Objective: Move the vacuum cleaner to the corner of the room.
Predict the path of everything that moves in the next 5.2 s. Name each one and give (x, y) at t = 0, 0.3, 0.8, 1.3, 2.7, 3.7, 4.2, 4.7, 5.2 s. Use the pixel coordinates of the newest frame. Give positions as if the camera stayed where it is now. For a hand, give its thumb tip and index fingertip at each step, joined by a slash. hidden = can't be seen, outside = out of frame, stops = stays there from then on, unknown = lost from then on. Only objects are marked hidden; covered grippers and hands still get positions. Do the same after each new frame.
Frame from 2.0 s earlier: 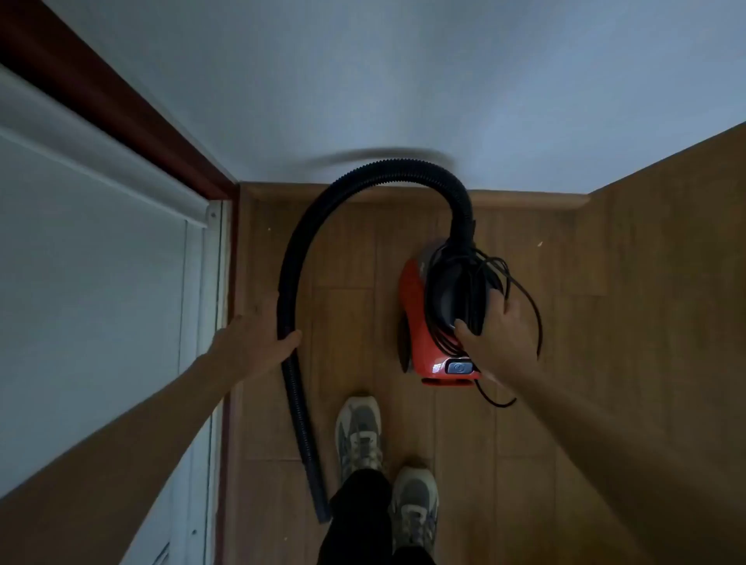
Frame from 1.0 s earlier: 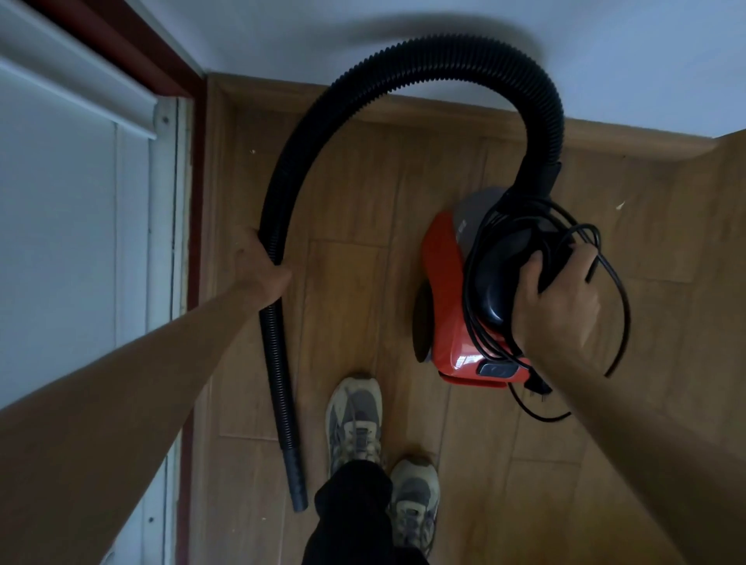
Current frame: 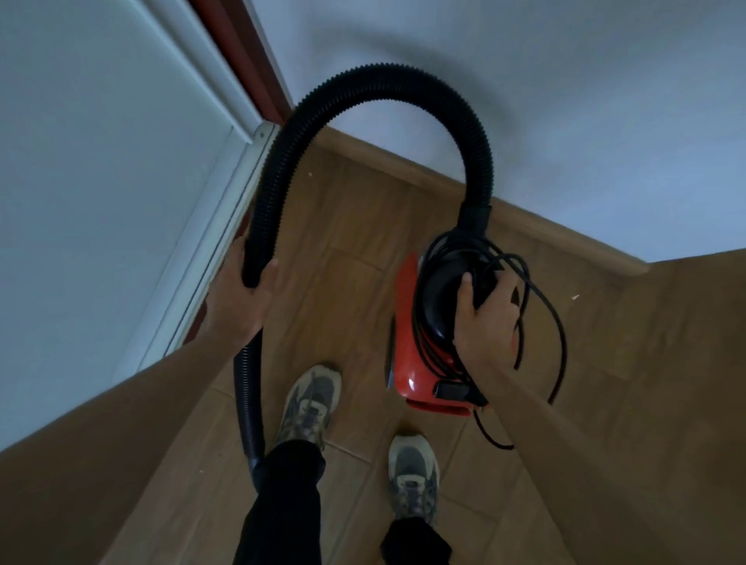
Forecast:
red and black vacuum cleaner: (449, 320) (457, 327) (566, 458) hidden hidden hidden hidden hidden hidden
black ribbed vacuum hose: (309, 114) (180, 40) hidden hidden hidden hidden hidden hidden hidden
black power cord with plug: (476, 396) (507, 428) hidden hidden hidden hidden hidden hidden hidden
left hand: (277, 256)/(259, 234) (199, 249)/(162, 224) unknown
right hand: (472, 274)/(486, 274) (469, 250)/(497, 235) (549, 227)/(605, 159) unknown

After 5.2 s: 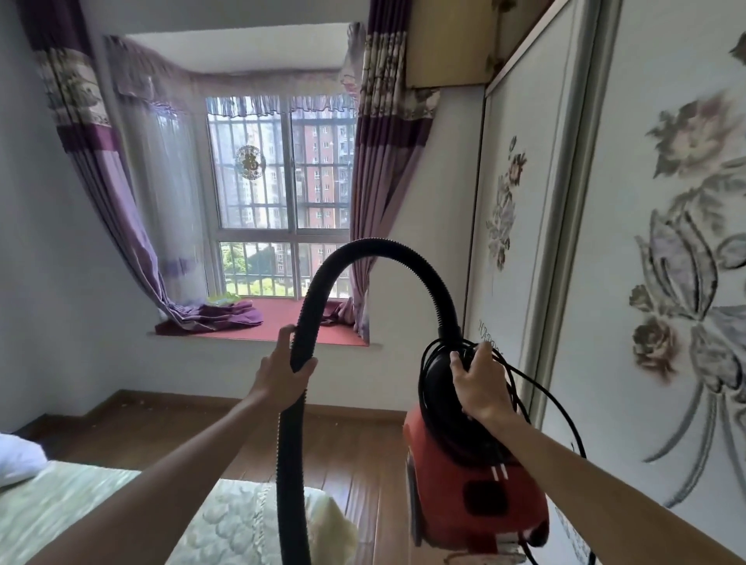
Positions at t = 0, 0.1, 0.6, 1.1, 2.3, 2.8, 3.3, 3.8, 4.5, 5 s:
red and black vacuum cleaner: (472, 457) (471, 435) (456, 351) (423, 319) (348, 280) (317, 271) (267, 279) (222, 278) (161, 282) (118, 295)
black ribbed vacuum hose: (323, 280) (330, 274) (344, 249) (331, 240) (276, 236) (246, 233) (188, 240) (134, 239) (61, 252) (12, 271)
black power cord with plug: (495, 457) (490, 433) (470, 346) (439, 321) (358, 276) (324, 269) (274, 276) (226, 275) (166, 281) (125, 293)
left hand: (313, 359)/(300, 330) (322, 350)/(308, 323) (342, 305)/(330, 287) (332, 289)/(322, 274) (282, 266)/(272, 257) (259, 263)/(247, 258) (202, 269)/(190, 265) (152, 271)/(138, 266) (89, 281)/(66, 277) (39, 296)/(23, 294)
right hand: (453, 350)/(470, 356) (452, 339)/(468, 342) (437, 291)/(448, 293) (414, 276)/(422, 278) (336, 250)/(341, 251) (303, 247)/(308, 246) (249, 255)/(252, 254) (200, 254)/(205, 254) (136, 263)/(140, 263) (93, 277)/(98, 277)

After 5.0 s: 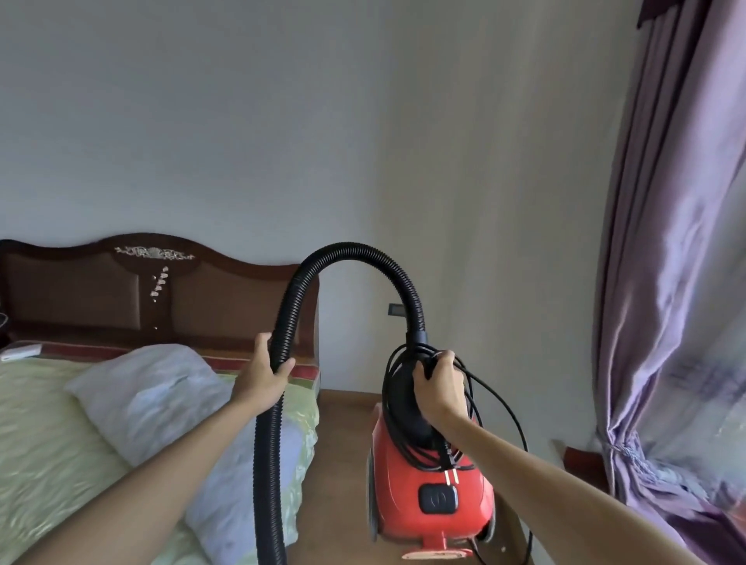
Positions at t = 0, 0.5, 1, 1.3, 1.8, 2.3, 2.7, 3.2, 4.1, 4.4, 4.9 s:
red and black vacuum cleaner: (428, 452) (417, 401) (469, 395) (503, 409) (544, 507) outside outside outside outside outside outside
black ribbed vacuum hose: (297, 285) (338, 266) (416, 260) (457, 262) (526, 299) (667, 446) outside outside outside outside outside
black power cord with plug: (448, 461) (427, 400) (477, 385) (508, 393) (532, 467) outside outside outside outside outside outside
left hand: (290, 358)/(277, 340) (325, 334)/(317, 320) (388, 326)/(383, 313) (428, 330)/(426, 317) (502, 387)/(505, 369) (600, 542)/(617, 512) outside outside outside outside outside
right hand: (421, 363)/(434, 368) (419, 340)/(427, 346) (475, 347)/(482, 352) (516, 363)/(526, 372) (604, 471)/(616, 491) outside outside outside outside outside outside

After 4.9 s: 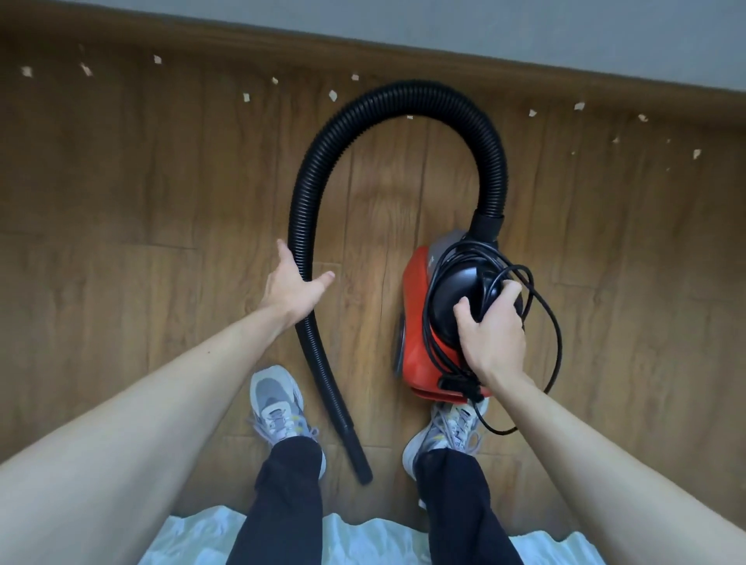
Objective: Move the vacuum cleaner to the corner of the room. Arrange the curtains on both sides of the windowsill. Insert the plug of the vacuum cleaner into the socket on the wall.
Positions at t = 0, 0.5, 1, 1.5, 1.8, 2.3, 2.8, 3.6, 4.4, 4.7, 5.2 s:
black ribbed vacuum hose: (315, 169) (364, 161) stops
left hand: (329, 268)/(277, 233) (277, 135)/(197, 18) unknown
right hand: (466, 297)/(489, 293) (521, 129)/(592, 103) unknown

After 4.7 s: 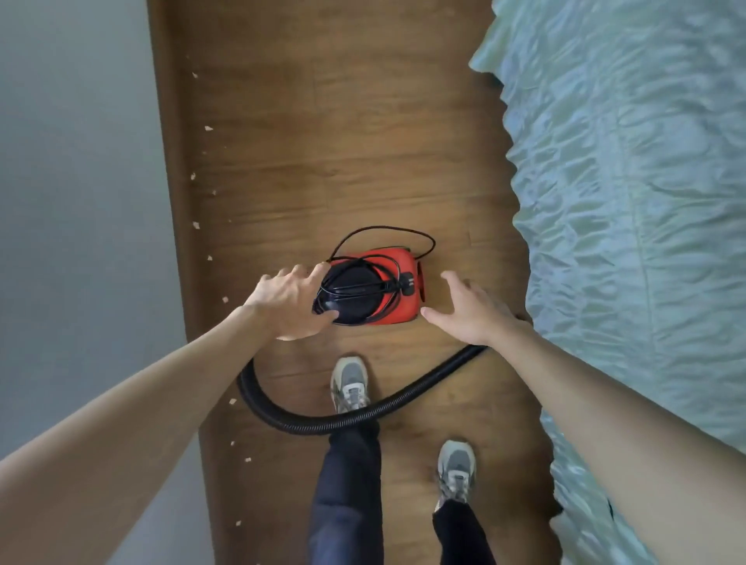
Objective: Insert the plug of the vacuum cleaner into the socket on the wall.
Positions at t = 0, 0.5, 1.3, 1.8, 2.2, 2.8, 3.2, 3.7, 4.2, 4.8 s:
black power cord with plug: (404, 283) (404, 283) (411, 266) (477, 193) (636, 145) hidden hidden hidden hidden hidden
left hand: (338, 308)/(326, 261) (341, 317)/(332, 278) (314, 289)/(320, 277) (363, 252)/(369, 251) (475, 250)/(478, 246) outside unknown
right hand: (421, 306)/(445, 274) (395, 320)/(416, 299) (403, 261)/(403, 272) (469, 191)/(458, 204) (625, 144)/(609, 169) unknown

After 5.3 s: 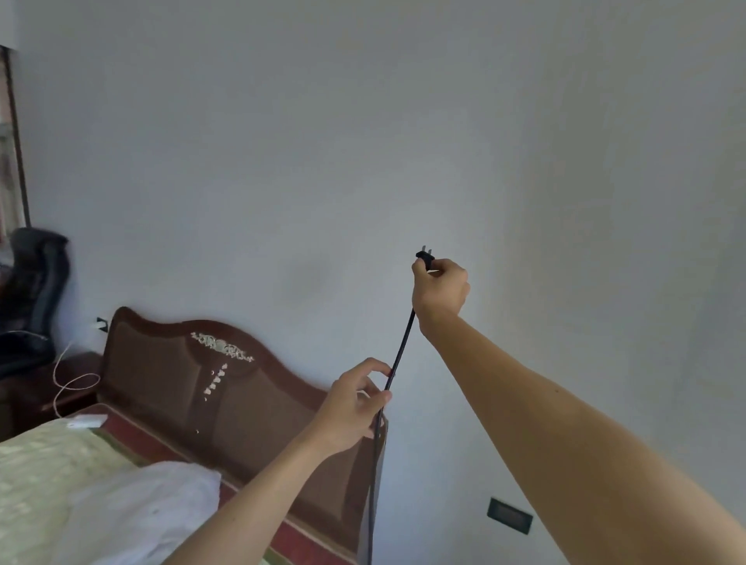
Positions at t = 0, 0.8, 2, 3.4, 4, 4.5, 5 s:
black power cord with plug: (425, 259) (513, 267) (555, 420) (517, 523) (518, 524) (518, 520) (518, 515)
left hand: (388, 391)/(396, 380) (485, 371)/(490, 364) (508, 493)/(514, 488) outside outside outside outside
right hand: (423, 262)/(422, 269) (507, 268)/(504, 277) (550, 420)/(553, 429) (515, 528)/(517, 532) (515, 527)/(518, 531) (515, 524)/(517, 529) (515, 518)/(518, 524)

